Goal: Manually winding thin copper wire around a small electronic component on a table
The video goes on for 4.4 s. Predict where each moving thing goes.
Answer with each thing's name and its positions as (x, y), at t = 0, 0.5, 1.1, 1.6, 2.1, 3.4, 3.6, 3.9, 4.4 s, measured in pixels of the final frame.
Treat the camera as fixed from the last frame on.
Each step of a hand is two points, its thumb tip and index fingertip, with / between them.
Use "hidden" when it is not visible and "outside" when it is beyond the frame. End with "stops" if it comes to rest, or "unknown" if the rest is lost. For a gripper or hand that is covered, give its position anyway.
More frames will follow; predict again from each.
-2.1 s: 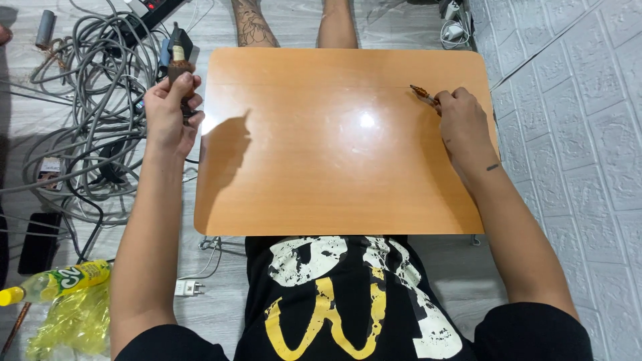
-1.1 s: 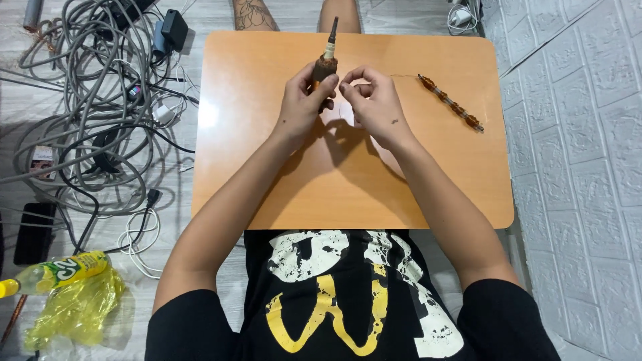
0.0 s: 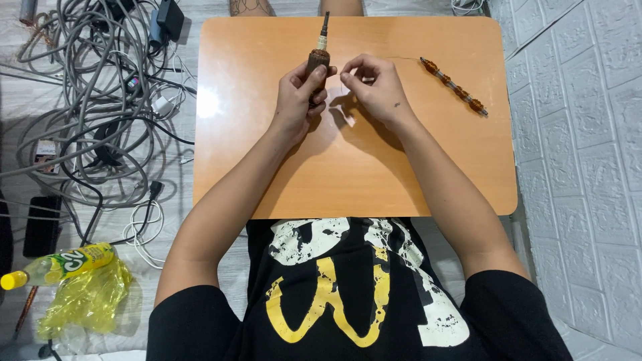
motor armature with copper winding: (318, 67) (301, 58) (305, 60) (300, 60) (300, 59) (305, 65) (306, 64) (308, 65) (311, 65)
left hand: (323, 71)/(330, 69) (307, 60)/(314, 61) (309, 58)/(318, 63) (305, 61)/(313, 64) (306, 63)/(315, 62) (296, 57)/(308, 61) (295, 57)/(305, 58) (291, 54)/(314, 57) (291, 52)/(320, 52)
right hand: (345, 77)/(343, 77) (357, 125)/(364, 91) (388, 182)/(364, 126) (399, 65)/(392, 110) (329, 69)/(330, 57) (328, 78)/(328, 80) (331, 77)/(329, 77) stops

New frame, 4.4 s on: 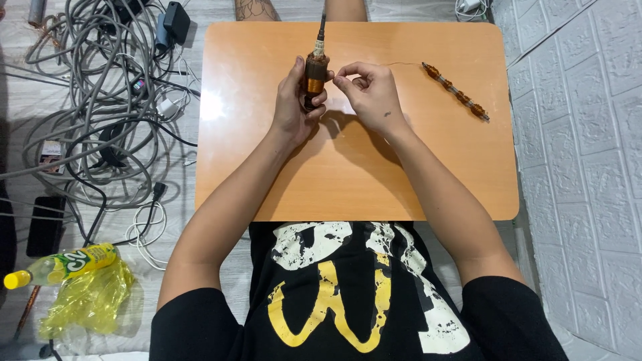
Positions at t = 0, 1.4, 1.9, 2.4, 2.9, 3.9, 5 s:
left hand: (296, 58)/(325, 58) (310, 67)/(324, 68) (295, 57)/(320, 61) (306, 65)/(316, 68) (301, 61)/(319, 67) (314, 69)/(318, 67) (302, 60)/(323, 62)

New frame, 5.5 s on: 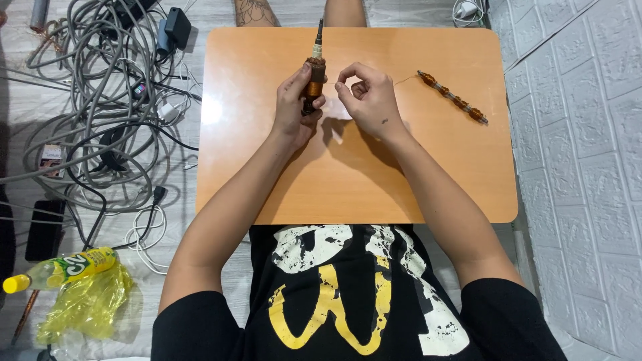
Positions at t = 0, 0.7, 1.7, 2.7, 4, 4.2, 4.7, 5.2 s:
thin rod wound with copper wire: (452, 97) (452, 97) (452, 97) (449, 103) (448, 108) stops
left hand: (306, 67)/(321, 69) (318, 79)/(328, 72) (310, 82)/(324, 66) (305, 66)/(327, 75) (318, 79)/(330, 70) (324, 80)/(332, 74) (321, 78)/(329, 75) (318, 73)/(328, 75)

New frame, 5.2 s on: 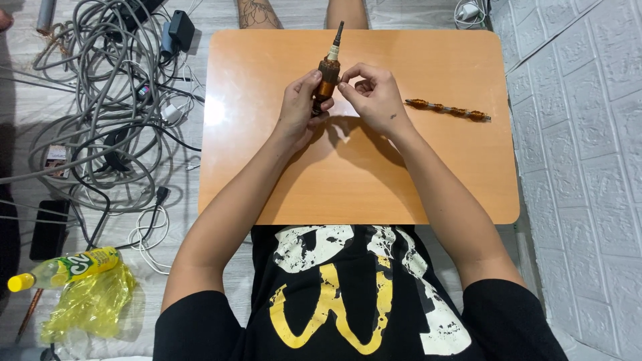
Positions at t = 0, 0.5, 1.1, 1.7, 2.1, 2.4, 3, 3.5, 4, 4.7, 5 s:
thin rod wound with copper wire: (447, 110) (447, 111) (443, 110) (435, 110) (437, 109) (437, 109) (436, 108) (431, 108) (427, 110) (421, 112) (419, 111)
left hand: (320, 75)/(330, 76) (325, 88)/(333, 75) (321, 79)/(330, 77) (316, 72)/(327, 80) (317, 79)/(327, 81) (319, 84)/(328, 80) (320, 74)/(328, 76) (315, 69)/(328, 84) (324, 77)/(333, 80) (319, 73)/(331, 81) (317, 73)/(331, 83)

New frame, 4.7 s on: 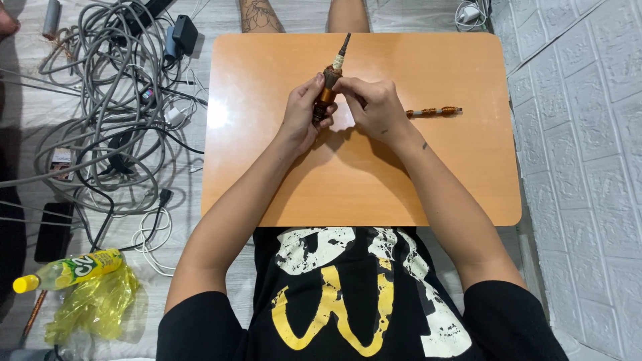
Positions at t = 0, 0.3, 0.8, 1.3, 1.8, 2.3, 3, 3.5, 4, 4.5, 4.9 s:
thin rod wound with copper wire: (421, 113) (419, 113) (419, 110) (419, 110) (417, 111) (417, 112) (416, 109) (411, 105) stops

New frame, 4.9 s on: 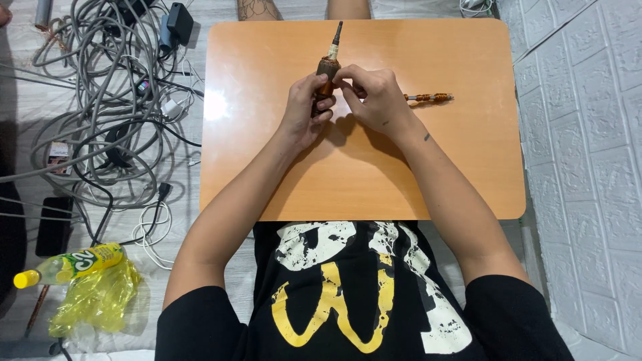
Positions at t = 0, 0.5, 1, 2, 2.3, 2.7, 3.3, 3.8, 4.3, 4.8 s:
left hand: (324, 77)/(330, 80) (319, 72)/(332, 78) (335, 85)/(337, 78) (326, 73)/(334, 71) (322, 71)/(334, 70) (320, 72)/(335, 73) (329, 77)/(338, 76) (316, 74)/(331, 76) (318, 73)/(328, 75) (323, 74)/(326, 79)

